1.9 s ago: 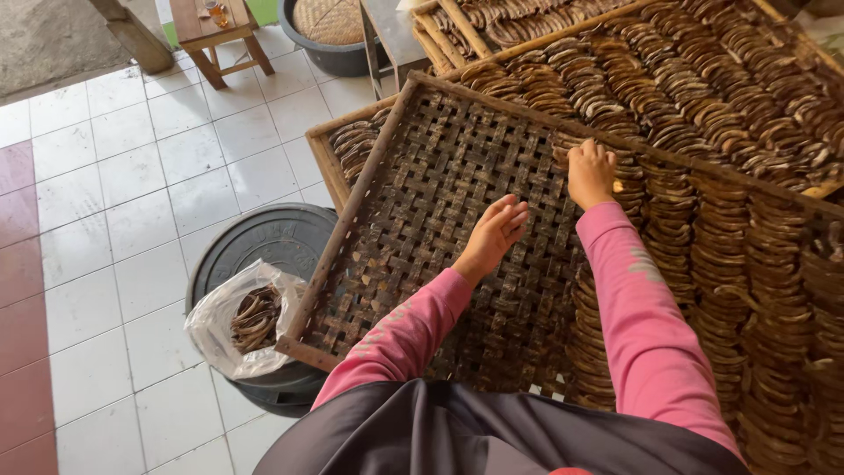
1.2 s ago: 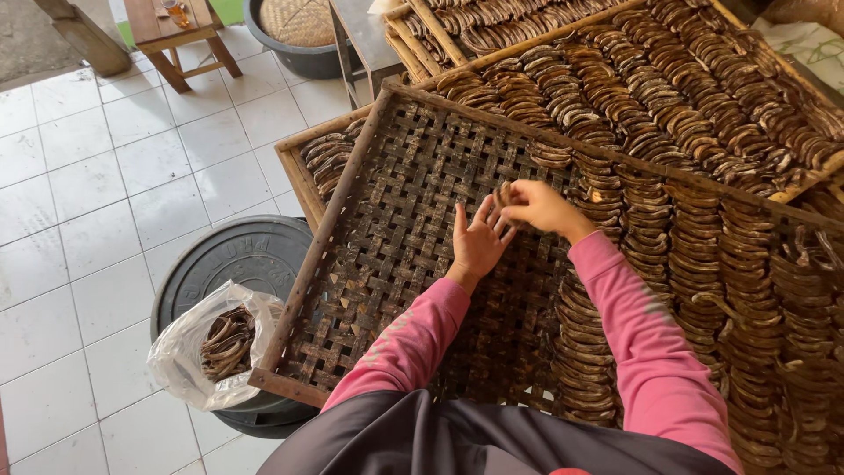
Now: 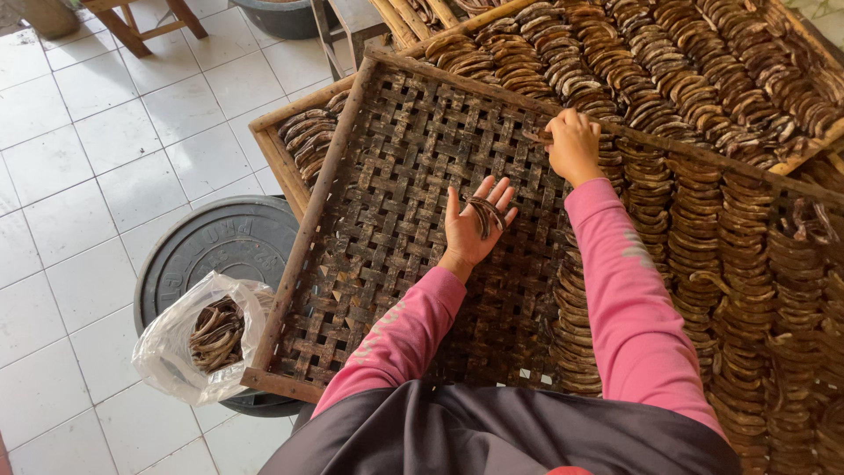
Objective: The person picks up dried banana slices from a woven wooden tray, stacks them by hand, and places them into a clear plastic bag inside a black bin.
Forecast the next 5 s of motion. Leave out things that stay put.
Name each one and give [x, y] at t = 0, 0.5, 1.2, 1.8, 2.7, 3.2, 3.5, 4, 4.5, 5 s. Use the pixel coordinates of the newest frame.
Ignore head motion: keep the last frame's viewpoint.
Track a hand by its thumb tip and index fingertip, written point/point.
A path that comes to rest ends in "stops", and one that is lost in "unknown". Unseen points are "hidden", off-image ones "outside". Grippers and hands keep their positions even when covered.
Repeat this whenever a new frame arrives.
clear plastic bag of banana slices: [204, 339] [204, 339] [204, 339] [204, 339] [204, 339] [227, 350] [221, 371] [223, 358] [219, 367] [217, 359]
small bunch of dried banana slices: [485, 215] [475, 199] [304, 268] [144, 354] [163, 376] [227, 339] [221, 354] hidden hidden hidden
left hand: [450, 187]/[494, 174] [449, 178]/[477, 166] [302, 257]/[308, 242] [150, 359]/[149, 338] [113, 379]/[162, 356] [166, 345]/[158, 328] [146, 365]/[146, 343] [146, 349]/[138, 327] [162, 382]/[168, 352] [151, 351]/[148, 329]
right hand: [547, 147]/[549, 133] [483, 185]/[482, 172] [307, 278]/[311, 265] [148, 364]/[152, 347] [173, 390]/[175, 380] [200, 357]/[198, 350] [188, 381]/[184, 366] [184, 360]/[200, 338] [179, 367]/[185, 348] [189, 362]/[190, 348]

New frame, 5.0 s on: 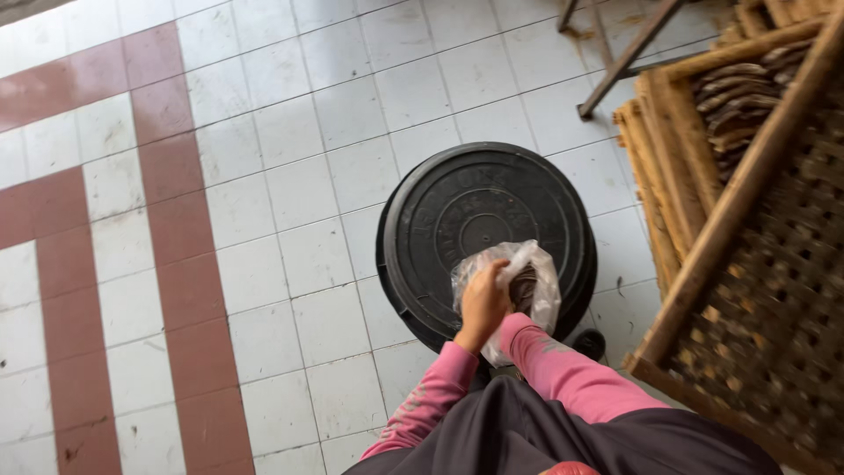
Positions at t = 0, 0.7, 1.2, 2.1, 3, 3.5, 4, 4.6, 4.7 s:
clear plastic bag of banana slices: [512, 293] [573, 296] stops
left hand: [500, 285]/[506, 263] [587, 291]/[575, 262] outside outside outside outside outside outside outside
right hand: [477, 287]/[476, 271] [674, 424]/[664, 409] outside outside outside outside outside outside outside

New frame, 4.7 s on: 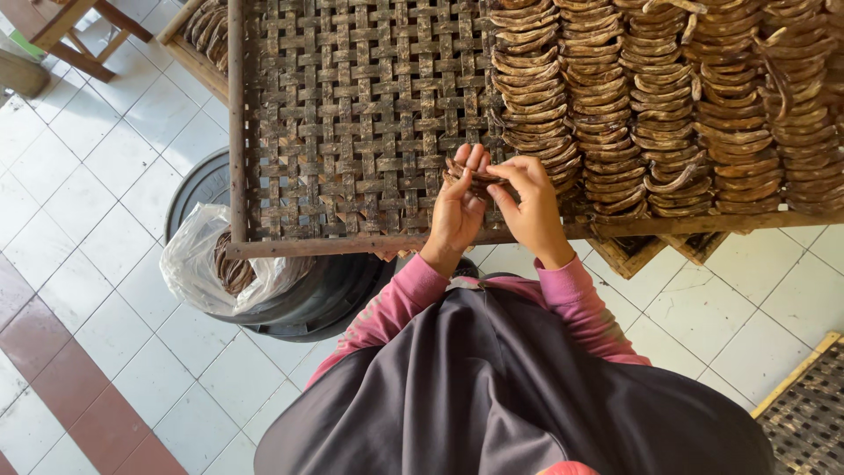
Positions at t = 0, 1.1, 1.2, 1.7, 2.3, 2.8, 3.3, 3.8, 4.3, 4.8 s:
thick stack of dried banana slices: [471, 175] [468, 176] [468, 176] [473, 174] [472, 175] [477, 179] [474, 177] [477, 176] [495, 171] [495, 161]
left hand: [464, 170]/[468, 146] [465, 167]/[481, 145] [462, 167]/[480, 147] [467, 170]/[482, 149] [464, 170]/[465, 146] [471, 173]/[473, 150] [472, 175]/[474, 150] [475, 172]/[478, 148] [480, 166]/[488, 150] [489, 164]/[490, 151]
right hand: [490, 189]/[489, 171] [478, 191]/[483, 180] [480, 194]/[485, 181] [492, 184]/[494, 176] [556, 162]/[546, 146] [545, 174]/[535, 144] [553, 178]/[541, 160] [560, 188]/[540, 176] [512, 170]/[515, 154] [511, 157]/[512, 145]

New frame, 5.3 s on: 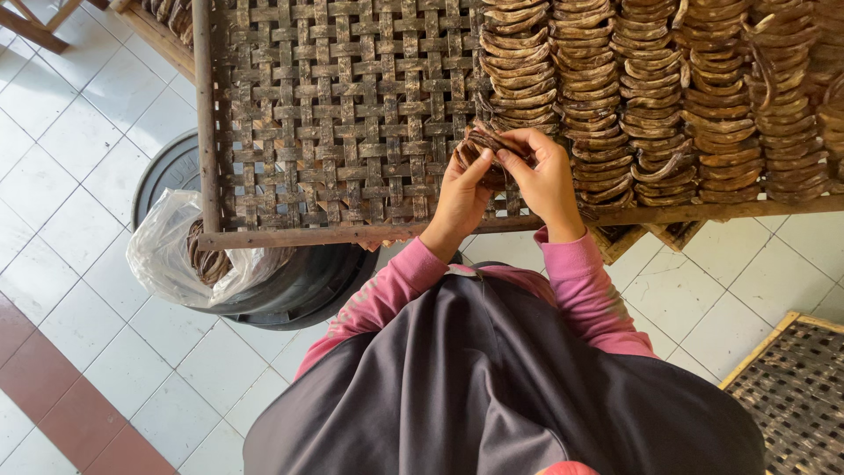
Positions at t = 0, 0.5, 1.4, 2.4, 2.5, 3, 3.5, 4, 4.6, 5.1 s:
clear plastic bag of banana slices: [195, 252] [195, 252] [195, 252] [195, 252] [195, 252] [195, 252] [195, 252] [195, 252] [169, 282] [183, 277]
thick stack of dried banana slices: [489, 152] [487, 162] [481, 159] [421, 192] [405, 202] [197, 333] [167, 342] [177, 280] [214, 276] [224, 274]
left hand: [478, 150]/[484, 134] [480, 156]/[483, 137] [473, 151]/[476, 129] [419, 185]/[414, 167] [404, 194]/[394, 173] [192, 329]/[185, 307] [143, 348]/[176, 325] [129, 290]/[107, 282] [150, 287]/[138, 268] [166, 284]/[146, 264]
right hand: [499, 153]/[499, 141] [517, 136]/[524, 127] [500, 149]/[495, 135] [516, 167]/[520, 155] [487, 172]/[496, 162] [211, 329]/[209, 317] [156, 365]/[163, 347] [180, 301]/[178, 279] [206, 272]/[203, 268] [217, 281]/[217, 279]

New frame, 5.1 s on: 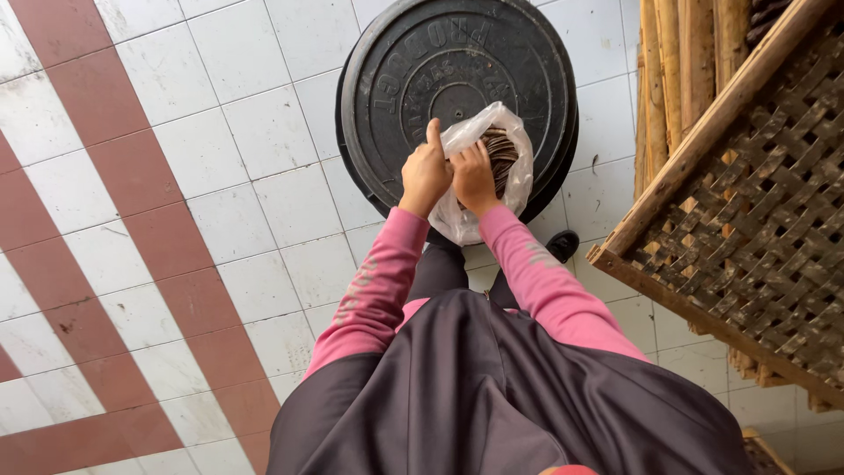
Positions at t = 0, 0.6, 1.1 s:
left hand: [446, 158]/[434, 116] [428, 161]/[426, 121] [432, 167]/[428, 130]

